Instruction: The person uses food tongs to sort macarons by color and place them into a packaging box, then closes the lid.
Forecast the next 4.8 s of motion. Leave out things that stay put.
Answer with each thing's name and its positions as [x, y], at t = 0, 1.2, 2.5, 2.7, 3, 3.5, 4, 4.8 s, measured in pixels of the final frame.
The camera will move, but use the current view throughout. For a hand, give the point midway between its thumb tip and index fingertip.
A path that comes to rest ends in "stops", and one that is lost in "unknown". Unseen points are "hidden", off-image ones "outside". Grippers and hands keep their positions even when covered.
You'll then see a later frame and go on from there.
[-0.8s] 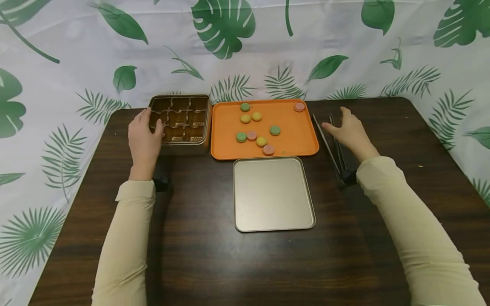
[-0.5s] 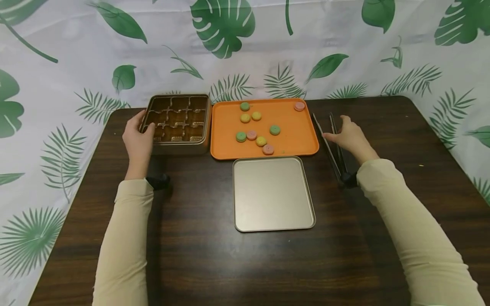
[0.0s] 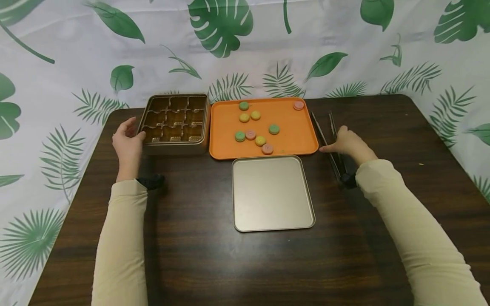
metal food tongs: [332, 146] [321, 114] [324, 117] [324, 116] [319, 114] [291, 103] [255, 104] [226, 112]
pink macaron: [299, 105] [299, 105] [297, 106] [297, 106] [292, 102] [263, 92] [226, 94] [200, 104]
right hand: [335, 139] [331, 120] [333, 121] [332, 120] [327, 119] [304, 111] [269, 111] [239, 118]

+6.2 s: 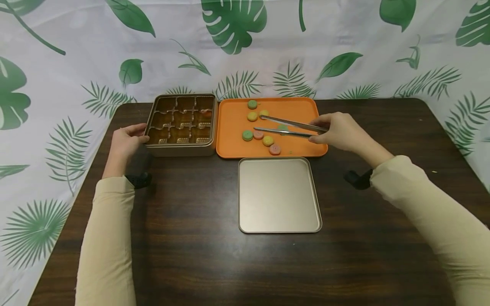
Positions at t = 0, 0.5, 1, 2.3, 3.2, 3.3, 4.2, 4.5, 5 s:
metal food tongs: [292, 128] [306, 148] [308, 150] [300, 122] [243, 115] [239, 116] [236, 122] [248, 119] [275, 129]
pink macaron: [275, 150] [275, 150] [275, 150] [269, 115] [212, 109] [209, 110] [204, 126] stops
right hand: [311, 133] [327, 151] [328, 154] [321, 128] [260, 121] [256, 122] [253, 126] [265, 125] [291, 134]

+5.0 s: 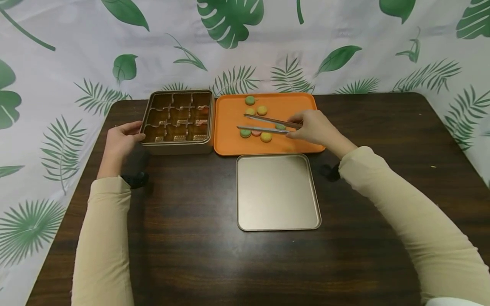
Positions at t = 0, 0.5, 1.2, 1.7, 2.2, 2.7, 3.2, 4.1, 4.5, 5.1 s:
metal food tongs: [273, 126] [287, 133] [286, 133] [283, 126] [257, 120] [234, 130] [233, 133] [263, 111] [293, 115] [292, 118]
pink macaron: [256, 132] [256, 132] [256, 130] [253, 121] [225, 114] [203, 125] [203, 130] [199, 138] stops
right hand: [289, 131] [301, 137] [302, 136] [299, 130] [274, 127] [253, 135] [252, 138] [282, 119] [309, 121] [307, 124]

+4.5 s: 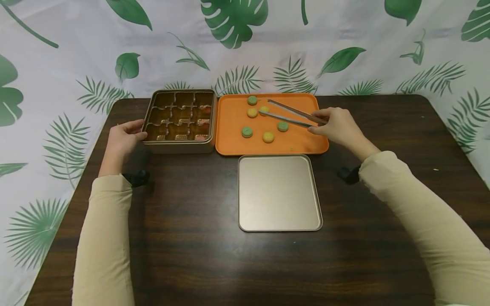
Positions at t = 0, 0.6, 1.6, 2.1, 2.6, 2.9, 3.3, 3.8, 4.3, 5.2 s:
metal food tongs: [296, 116] [295, 119] [285, 109] [255, 98] [229, 99] [215, 99] [212, 107] [220, 99] [245, 92] [275, 113]
yellow macaron: [264, 110] [264, 110] [257, 102] [227, 90] [201, 92] [188, 90] [186, 100] [186, 111] stops
right hand: [311, 122] [309, 125] [299, 115] [274, 103] [247, 105] [232, 107] [226, 114] [236, 105] [265, 98] [291, 117]

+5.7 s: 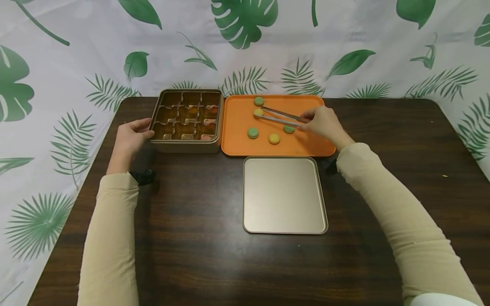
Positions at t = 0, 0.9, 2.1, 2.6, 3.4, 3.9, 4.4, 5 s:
metal food tongs: [285, 118] [285, 110] [226, 118] [220, 119] [234, 104] [265, 117] [288, 134] [301, 144]
yellow macaron: [258, 112] [259, 102] [195, 110] [192, 113] [190, 122] stops
right hand: [301, 122] [301, 115] [240, 122] [237, 124] [253, 111] [284, 124] [306, 139] [318, 148]

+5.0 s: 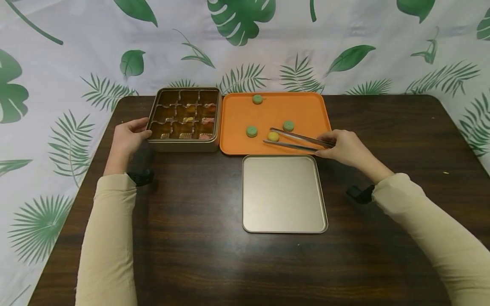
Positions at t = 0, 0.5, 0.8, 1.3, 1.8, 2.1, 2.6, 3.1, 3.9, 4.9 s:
metal food tongs: [300, 142] [306, 144] [307, 144] [301, 139] [283, 123] [262, 120] [232, 123] [220, 128] [218, 131] [252, 103]
yellow macaron: [273, 136] [273, 136] [274, 136] [269, 130] [249, 113] [227, 112] [197, 118] [185, 124] [184, 135] [184, 135]
right hand: [318, 146] [325, 147] [326, 148] [324, 143] [307, 128] [287, 125] [253, 127] [238, 131] [236, 134] [270, 110]

